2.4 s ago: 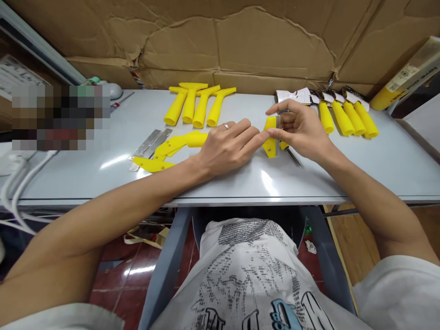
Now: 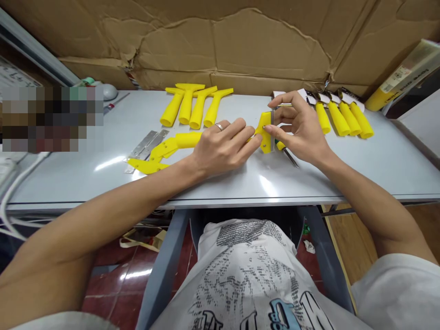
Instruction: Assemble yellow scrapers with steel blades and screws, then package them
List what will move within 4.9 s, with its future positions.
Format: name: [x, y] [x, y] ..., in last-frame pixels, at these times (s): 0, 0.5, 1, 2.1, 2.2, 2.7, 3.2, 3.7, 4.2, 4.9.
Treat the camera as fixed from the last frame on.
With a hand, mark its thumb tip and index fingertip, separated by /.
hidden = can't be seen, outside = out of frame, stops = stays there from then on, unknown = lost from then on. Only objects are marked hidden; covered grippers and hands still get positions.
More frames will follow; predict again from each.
yellow scraper with steel blade: [264, 135] [264, 135] [267, 143] [238, 128] [238, 128] [239, 129] [237, 124] [243, 130] [245, 129] [245, 127]
small steel screw: hidden hidden hidden hidden hidden [305, 147] [291, 120] [256, 140] stops
left hand: [251, 138]/[253, 144] [251, 142]/[253, 150] [249, 144]/[264, 135] [242, 140]/[243, 141] [242, 140]/[243, 141] [242, 142]/[244, 142] [244, 142]/[238, 141] [250, 148]/[245, 149] [254, 150]/[248, 146] [253, 148]/[248, 144]
right hand: [259, 131]/[268, 111] [259, 129]/[265, 116] [266, 117]/[275, 104] [309, 150]/[305, 149] [309, 150]/[306, 149] [309, 151]/[309, 149] [291, 126]/[294, 124] [258, 141]/[257, 147] [253, 144]/[257, 139] [255, 145]/[257, 139]

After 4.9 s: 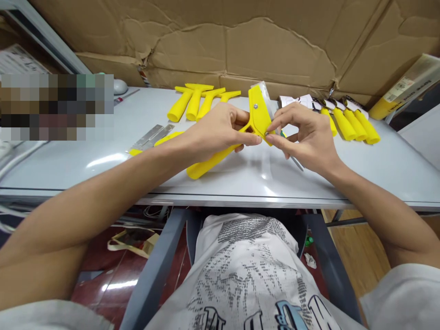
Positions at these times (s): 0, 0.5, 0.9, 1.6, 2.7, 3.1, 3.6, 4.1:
yellow scraper with steel blade: [256, 119] [257, 118] [258, 116] [261, 117] [267, 155] [262, 155] [260, 159] [259, 157]
green and yellow screwdriver: [285, 143] [285, 143] [285, 143] [285, 143] [285, 143] [285, 143] [294, 81] [302, 85]
left hand: [262, 143]/[257, 138] [262, 143]/[259, 141] [264, 142]/[258, 141] [276, 138]/[270, 127] [261, 149]/[256, 152] [258, 147]/[251, 151] [259, 151]/[251, 151] [260, 151]/[251, 151]
right hand: [265, 138]/[267, 132] [266, 138]/[267, 135] [263, 143]/[275, 119] [263, 140]/[272, 138] [280, 140]/[266, 142] [277, 139]/[274, 116] [288, 71]/[308, 40] [289, 92]/[315, 57]

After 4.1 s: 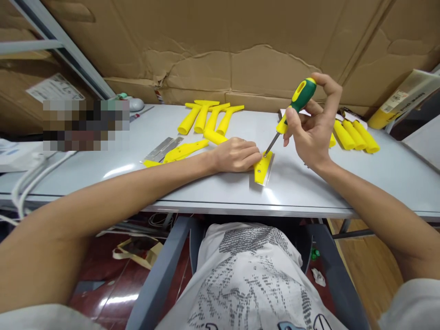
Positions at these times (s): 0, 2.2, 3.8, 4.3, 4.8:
green and yellow screwdriver: [292, 110] [285, 113] [277, 123] [282, 119] [282, 118]
right hand: [285, 110]/[308, 80] [300, 110]/[323, 68] [304, 114]/[314, 76] [289, 113]/[307, 81] [292, 114]/[313, 80]

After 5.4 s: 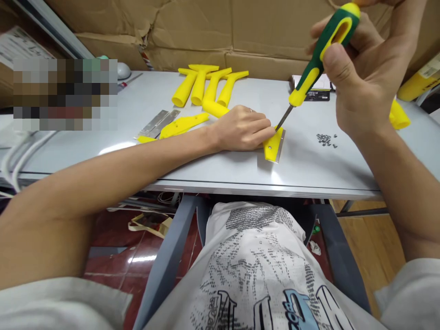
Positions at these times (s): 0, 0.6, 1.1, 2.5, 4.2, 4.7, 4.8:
yellow scraper with steel blade: [272, 144] [272, 143] [272, 144] [272, 143] [275, 137] [265, 134] [265, 134]
green and yellow screwdriver: [316, 66] [312, 69] [314, 67] [313, 68] [322, 63] [360, 32] [349, 38]
left hand: [271, 137]/[263, 136] [271, 137]/[262, 136] [273, 137]/[262, 137] [273, 139]/[262, 137] [271, 132]/[270, 127] [239, 83]/[237, 41] [240, 86]/[245, 37]
right hand: [319, 58]/outside [326, 54]/[362, 5] [356, 41]/outside [350, 35]/outside [310, 66]/[337, 14] [344, 58]/outside [338, 63]/[358, 7]

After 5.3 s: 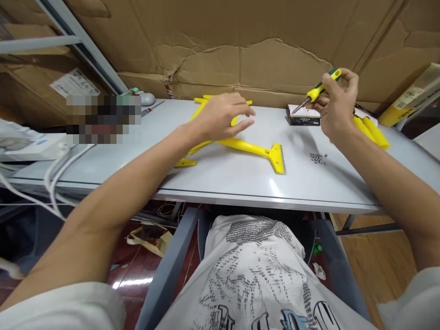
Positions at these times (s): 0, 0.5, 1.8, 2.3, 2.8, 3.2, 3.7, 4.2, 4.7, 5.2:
green and yellow screwdriver: [318, 91] [302, 102] [293, 109] [293, 107] [298, 102] [293, 107] [292, 108] [292, 108] [296, 109] [295, 106]
left hand: [253, 121]/[251, 115] [262, 152]/[268, 150] stops
right hand: [323, 71]/[339, 68] [301, 105]/[317, 73] [296, 118]/[305, 82] [281, 112]/[306, 86] [295, 103]/[308, 67] [295, 109]/[302, 75] [296, 110]/[299, 76] [287, 120]/[298, 80] [285, 112]/[304, 86] [294, 106]/[306, 68]

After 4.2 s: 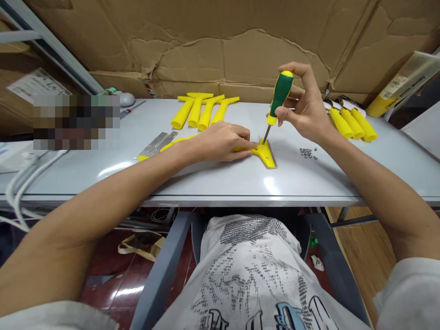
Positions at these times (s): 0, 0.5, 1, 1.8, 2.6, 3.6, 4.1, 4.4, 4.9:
yellow scraper with steel blade: [261, 151] [260, 151] [260, 151] [260, 152] [261, 151] [263, 155] [266, 157] [263, 154] [256, 135]
green and yellow screwdriver: [276, 104] [281, 105] [279, 101] [277, 104] [276, 105] [276, 106] [276, 106] [277, 104] [285, 126]
left hand: [251, 152]/[257, 149] [253, 153]/[256, 149] [253, 153]/[257, 151] [252, 153]/[256, 150] [253, 153]/[256, 150] [255, 156]/[259, 152] [258, 159]/[258, 155] [255, 156]/[260, 150] [248, 141]/[255, 131]
right hand: [271, 116]/[281, 74] [269, 108]/[287, 80] [277, 101]/[288, 60] [274, 106]/[282, 64] [268, 109]/[282, 78] [268, 111]/[280, 79] [262, 107]/[273, 93] [271, 101]/[278, 84] [277, 123]/[277, 110]

